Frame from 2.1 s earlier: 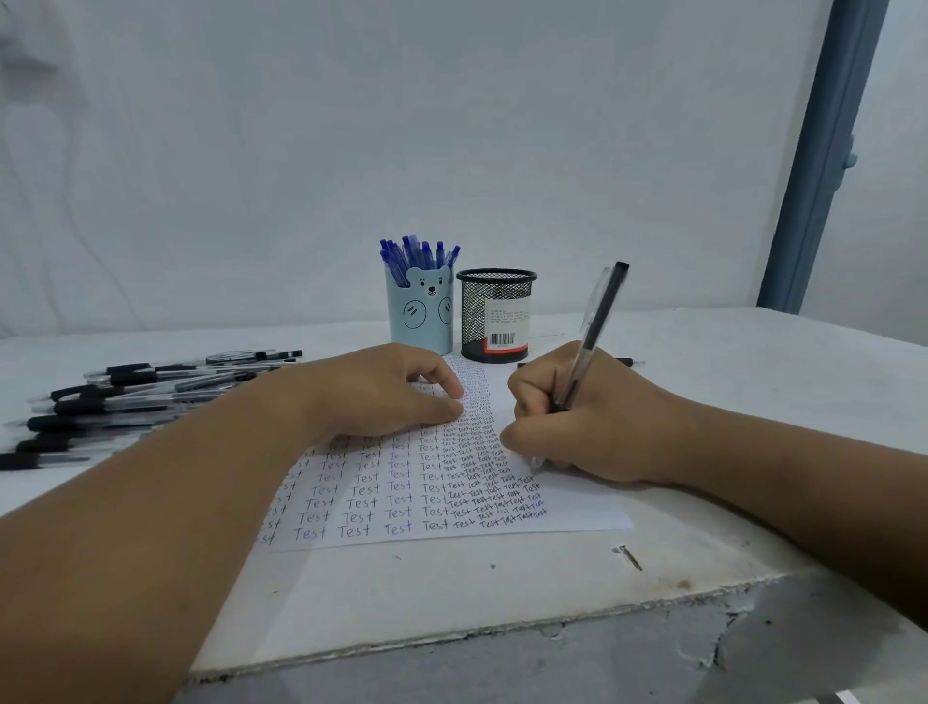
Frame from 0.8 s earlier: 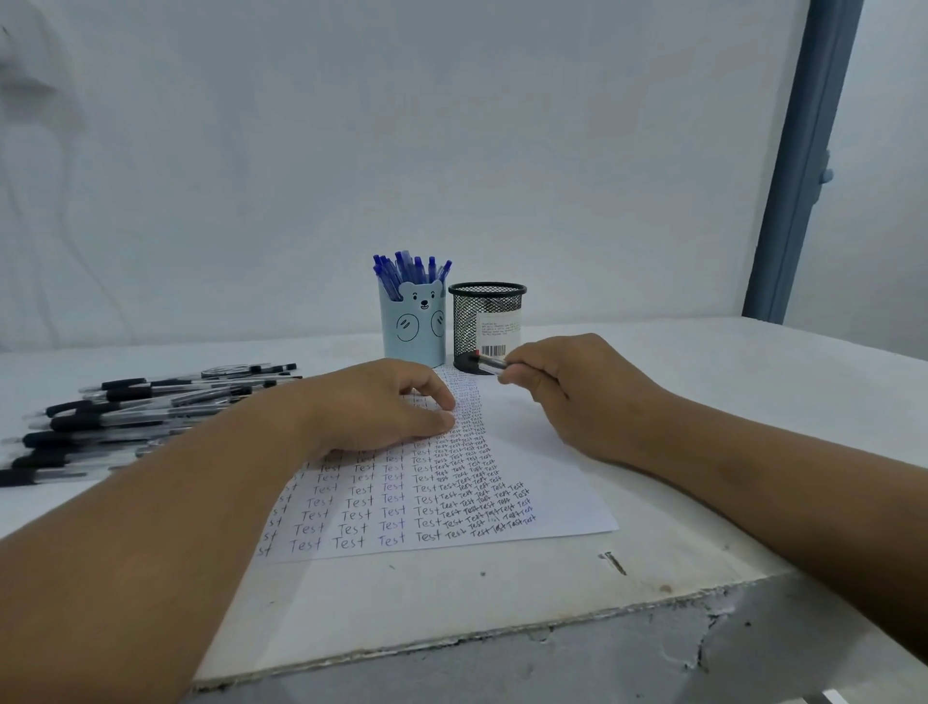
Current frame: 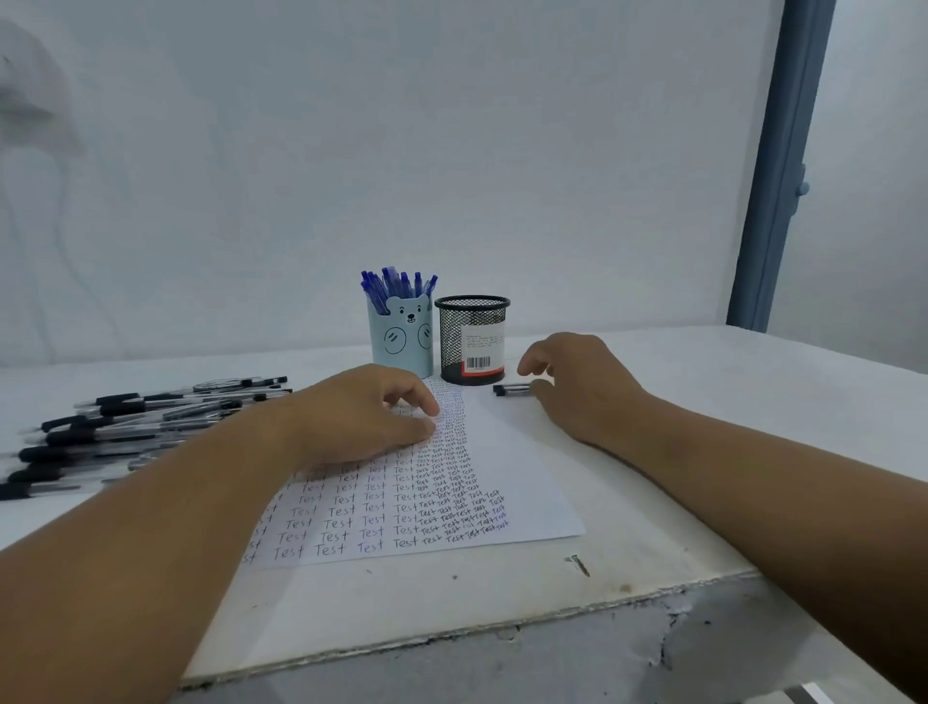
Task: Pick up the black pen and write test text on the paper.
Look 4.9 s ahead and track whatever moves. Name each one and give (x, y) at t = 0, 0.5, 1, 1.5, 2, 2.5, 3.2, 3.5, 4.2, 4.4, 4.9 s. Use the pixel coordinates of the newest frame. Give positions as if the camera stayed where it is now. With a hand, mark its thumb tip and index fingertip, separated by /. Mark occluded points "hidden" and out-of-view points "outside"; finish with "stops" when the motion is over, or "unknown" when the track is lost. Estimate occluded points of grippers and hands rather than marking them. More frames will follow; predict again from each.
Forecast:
black pen with clear barrel: hidden hidden (153, 477) (256, 317) (441, 318) (536, 344) (532, 377) stops
left hand: (438, 424)/(441, 415) (269, 440)/(278, 433) (160, 476)/(180, 475) (258, 245)/(284, 279) (420, 259)/(434, 283) (436, 393)/(428, 405) (426, 427)/(426, 415) stops
right hand: (542, 380)/(520, 372) (446, 459)/(444, 451) (447, 460)/(446, 456) (446, 456)/(445, 447) (457, 384)/(483, 391) (483, 418)/(487, 423) (464, 452)/(510, 453) (466, 454)/(511, 458) (470, 447)/(516, 450) stops

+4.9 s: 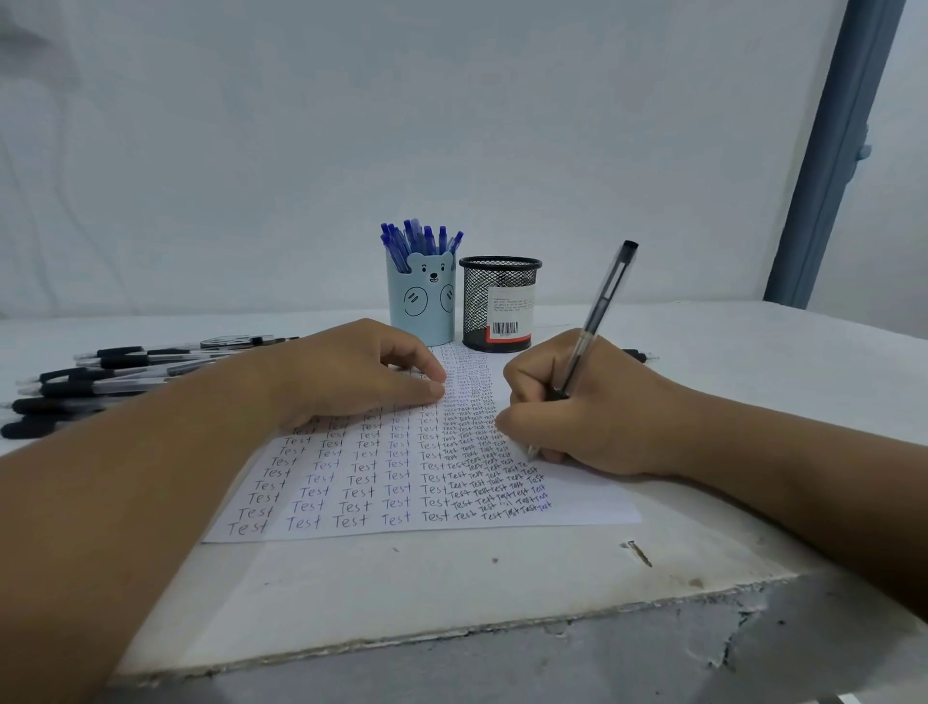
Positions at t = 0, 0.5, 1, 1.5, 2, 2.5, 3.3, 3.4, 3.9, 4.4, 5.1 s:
black pen with clear barrel: (586, 340) (582, 341) (584, 342) (595, 331) (570, 294) (504, 335) (558, 366) (639, 360) stops
black pen with clear barrel: hidden hidden hidden hidden hidden hidden hidden hidden hidden (184, 374) (195, 343)
left hand: (449, 393)/(449, 384) (449, 390)/(448, 384) (448, 392)/(449, 385) (451, 392)/(451, 385) (453, 392)/(454, 386) (452, 393)/(455, 384) (452, 395)/(452, 385) (447, 382)/(449, 372) (263, 392)/(274, 375) (214, 394)/(225, 356) (231, 349)/(238, 344)
right hand: (509, 421)/(561, 421) (511, 422)/(565, 421) (513, 416)/(567, 417) (502, 401)/(565, 408) (530, 300)/(536, 295) (513, 337)/(507, 352) (572, 361)/(554, 344) (552, 359)/(531, 349) (476, 422)/(464, 411) stops

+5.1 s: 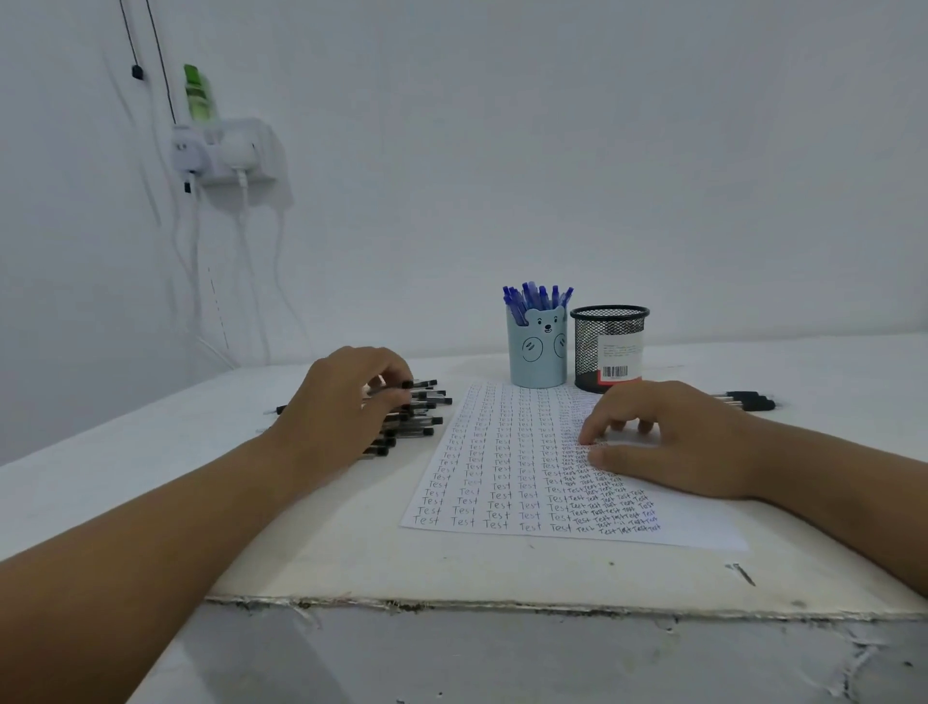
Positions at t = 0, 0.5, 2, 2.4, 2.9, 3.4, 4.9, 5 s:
black pen with clear barrel: (380, 389) (517, 324) (690, 396) (681, 397) (682, 397) (685, 394) (686, 396) (697, 386)
left hand: (401, 393)/(407, 390) (482, 273)/(495, 276) (602, 442)/(589, 425) stops
right hand: (588, 454)/(582, 447) (593, 449)/(587, 438) (598, 452)/(657, 450) (611, 455)/(657, 455) (607, 457)/(655, 455) (617, 457)/(661, 451) (616, 456)/(666, 448) (603, 414)/(665, 430)

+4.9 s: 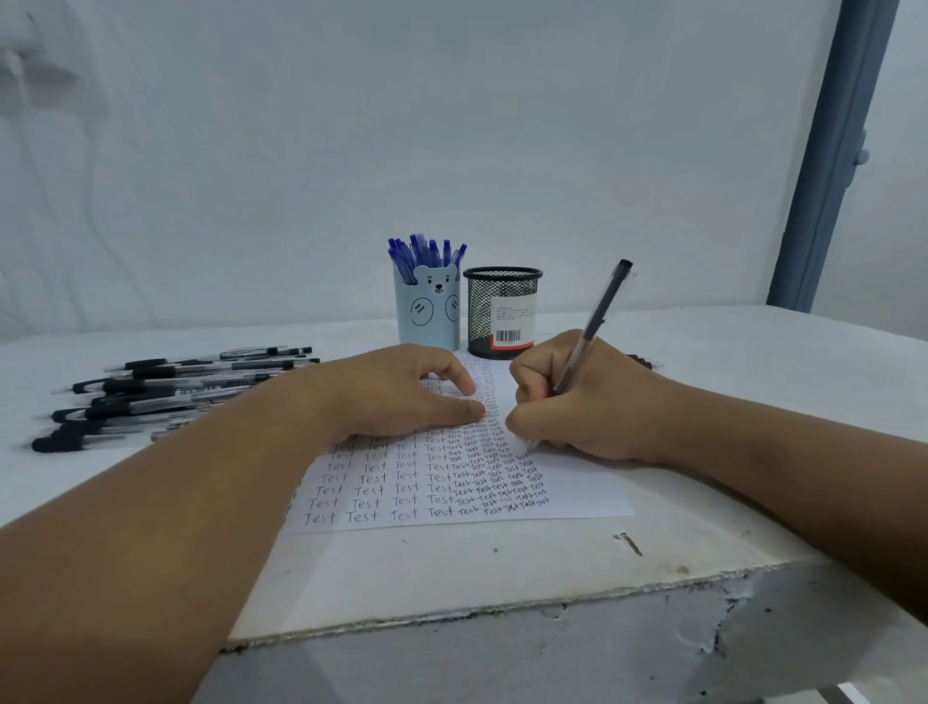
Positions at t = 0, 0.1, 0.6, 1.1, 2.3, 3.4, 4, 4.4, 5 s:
black pen with clear barrel: (579, 353) (591, 340) (528, 297) (509, 356) (654, 367) stops
black pen with clear barrel: hidden hidden hidden hidden hidden (179, 423) (205, 294) (408, 288) (498, 305)
left hand: (489, 409)/(478, 392) (489, 408)/(478, 392) (490, 405)/(479, 391) (489, 407)/(480, 391) (465, 379)/(457, 373) (220, 436)/(204, 441) (199, 198)/(223, 263) (369, 218)/(380, 234) (437, 264)/(451, 307)
right hand: (505, 424)/(557, 412) (492, 377)/(556, 392) (525, 313)/(524, 307) (519, 360)/(513, 361) (476, 409)/(469, 410) (477, 422)/(473, 424) (477, 422)/(473, 424) (482, 378)/(479, 357) (500, 370)/(519, 378)

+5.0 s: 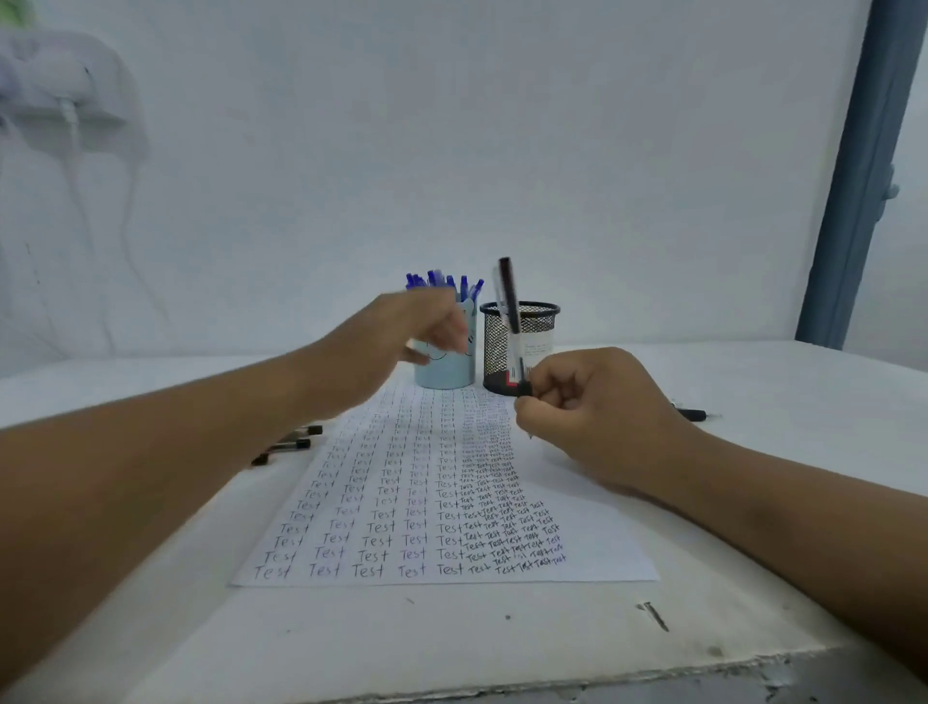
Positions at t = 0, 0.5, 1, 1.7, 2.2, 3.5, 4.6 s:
black pen with clear barrel: (515, 345) (589, 392) (584, 397) (585, 397) (586, 394) (587, 396) (605, 385)
left hand: (453, 304)/(467, 346) (465, 468)/(473, 436) (464, 469)/(468, 439) stops
right hand: (515, 412)/(535, 421) (491, 449)/(552, 454) (515, 463)/(562, 463) (517, 462)/(564, 463) (519, 465)/(567, 458) (521, 467)/(567, 461) (499, 416)/(562, 443)

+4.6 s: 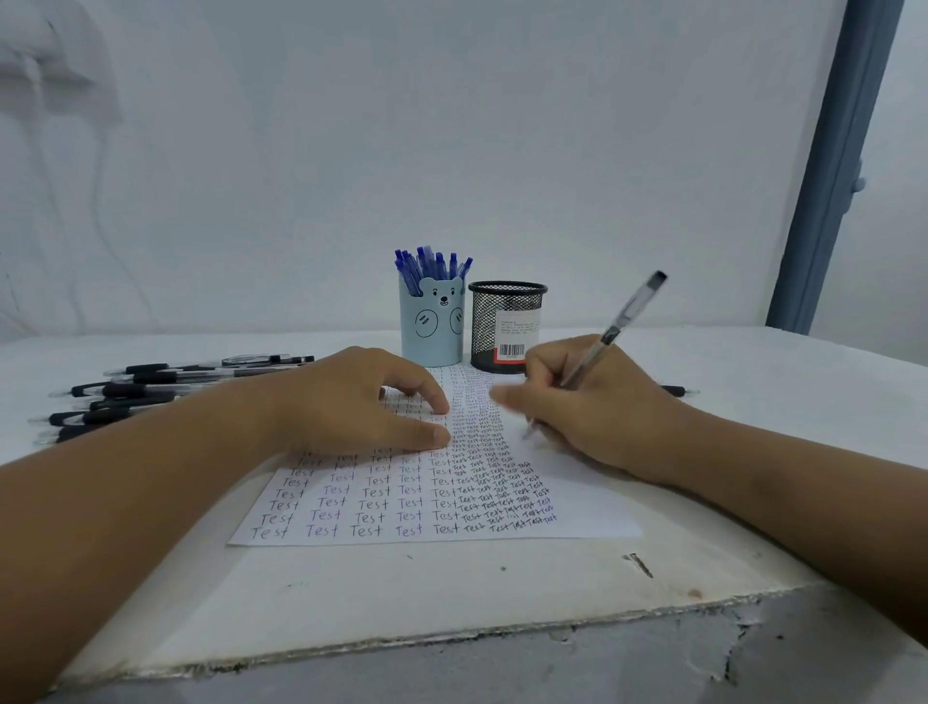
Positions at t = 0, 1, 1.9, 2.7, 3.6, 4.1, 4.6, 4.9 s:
black pen with clear barrel: (596, 351) (503, 373) (636, 389) (636, 389) (636, 389) (636, 389) (636, 389) hidden
black pen with clear barrel: hidden hidden hidden (267, 359) (268, 300) (356, 339) (417, 330) (580, 317)
left hand: (456, 439)/(457, 413) (456, 436)/(459, 413) (441, 425)/(437, 407) (306, 385)/(304, 388) (238, 241)/(237, 234) (315, 280)/(322, 283) (362, 284)/(393, 285) (438, 394)/(443, 386)
right hand: (490, 387)/(551, 412) (512, 377)/(534, 398) (543, 393)/(520, 383) (453, 403)/(449, 408) (453, 405)/(448, 405) (417, 396)/(426, 356) (451, 378)/(451, 381) (494, 362)/(522, 359)

